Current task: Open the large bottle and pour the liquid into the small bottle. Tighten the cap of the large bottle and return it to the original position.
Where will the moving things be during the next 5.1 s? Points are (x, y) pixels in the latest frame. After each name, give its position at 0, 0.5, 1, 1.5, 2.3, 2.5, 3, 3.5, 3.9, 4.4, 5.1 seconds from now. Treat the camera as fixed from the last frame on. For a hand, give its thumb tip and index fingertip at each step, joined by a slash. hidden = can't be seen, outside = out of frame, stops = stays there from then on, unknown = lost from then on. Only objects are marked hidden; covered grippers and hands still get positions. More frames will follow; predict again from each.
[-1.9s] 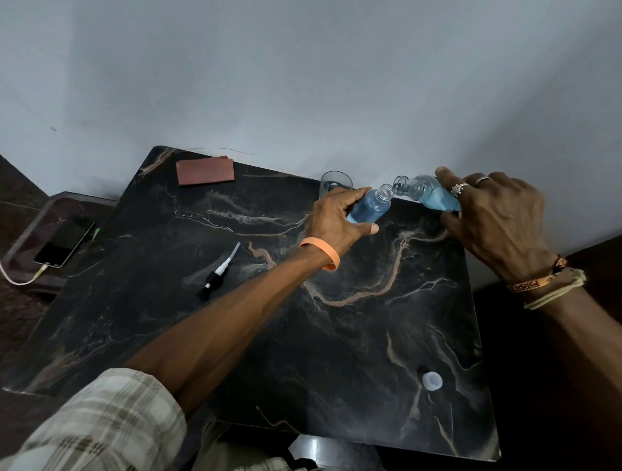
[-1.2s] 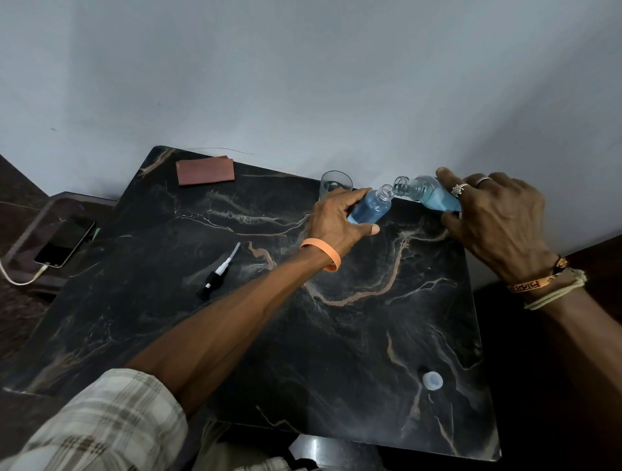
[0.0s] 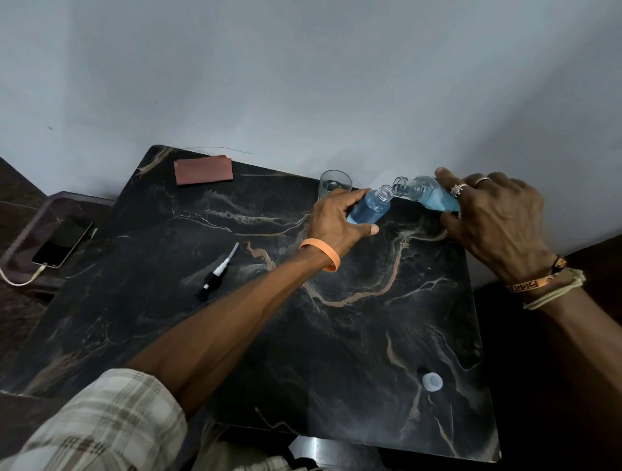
large Listerine mouthwash bottle: (435, 194) (435, 195) (436, 193) (432, 201) (403, 235) (393, 249) (372, 274) (361, 282) (382, 275) (444, 293) (444, 308)
small clear bottle: (371, 206) (371, 206) (373, 205) (371, 207) (363, 221) (358, 228) (338, 266) (331, 280) stops
left hand: (377, 230)/(365, 191) (376, 231)/(365, 191) (377, 229)/(366, 189) (376, 231)/(365, 192) (372, 242)/(363, 211) (366, 247)/(356, 216) (343, 285)/(337, 260) (336, 296)/(328, 271) (371, 280)/(375, 234) (431, 303)/(441, 270) (424, 333)/(429, 284)
right hand: (452, 207)/(450, 167) (453, 208)/(449, 168) (454, 206)/(450, 166) (444, 216)/(444, 177) (397, 249)/(409, 225) (383, 259)/(393, 236) (363, 280)/(371, 262) (354, 290)/(362, 272) (369, 280)/(381, 271) (428, 298)/(443, 293) (424, 379)/(432, 359)

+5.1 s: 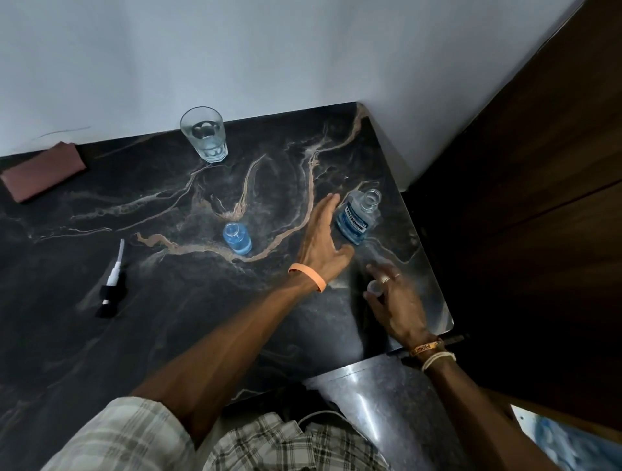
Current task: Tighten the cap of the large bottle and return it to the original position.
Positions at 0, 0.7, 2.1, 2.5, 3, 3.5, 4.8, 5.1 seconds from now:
large Listerine mouthwash bottle: (357, 217) (366, 205) (362, 211) (361, 209) (360, 210) (360, 209) (367, 209) (358, 216)
white bottle cap: (375, 287) (379, 188) (371, 198) stops
left hand: (345, 250)/(335, 198) (379, 220)/(362, 188) (368, 217)/(365, 197) (368, 217)/(364, 194) (366, 214)/(363, 194) (359, 216)/(363, 196) (368, 222)/(364, 187) (359, 229)/(349, 186)
right hand: (364, 291)/(368, 268) (377, 192)/(370, 171) (364, 201)/(366, 195) (365, 202)/(364, 192) (359, 200)/(360, 195) (357, 195)/(366, 197) (358, 198)/(370, 200) (344, 204)/(365, 189)

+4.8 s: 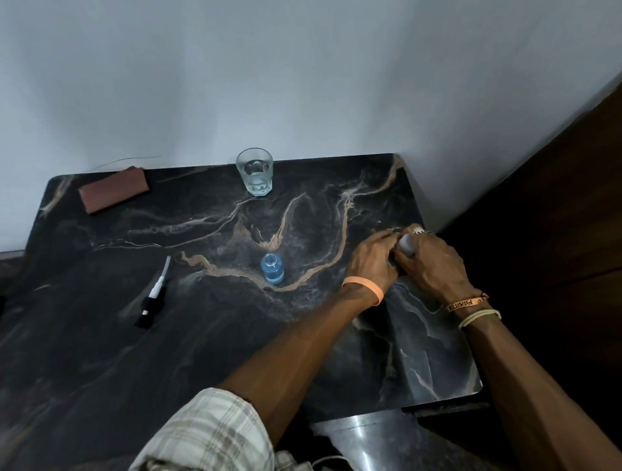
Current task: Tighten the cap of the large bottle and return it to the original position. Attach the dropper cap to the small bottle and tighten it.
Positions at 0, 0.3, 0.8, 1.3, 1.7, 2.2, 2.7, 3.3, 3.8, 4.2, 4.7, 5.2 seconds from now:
black pump cap with white tube: (153, 298) (153, 298) (153, 298) (153, 297) (147, 289) (200, 227) (264, 189) (260, 221) (262, 244) (268, 256) stops
left hand: (399, 267)/(399, 234) (391, 274)/(385, 232) (224, 267)/(211, 250) (160, 310)/(149, 298) (155, 294)/(148, 285) (206, 236)/(195, 217) (275, 192)/(262, 191) (275, 224)/(264, 221) (273, 255)/(268, 245) (277, 268)/(275, 257) (275, 264)/(273, 257) (281, 265)/(273, 248)
right hand: (393, 244)/(404, 247) (379, 248)/(399, 236) (263, 225)/(282, 191) (158, 306)/(150, 285) (167, 297)/(151, 280) (216, 240)/(210, 216) (277, 217)/(266, 202) (275, 239)/(266, 220) (269, 268)/(263, 244) (274, 275)/(279, 268) (275, 272)/(277, 271) (276, 268)/(278, 271)

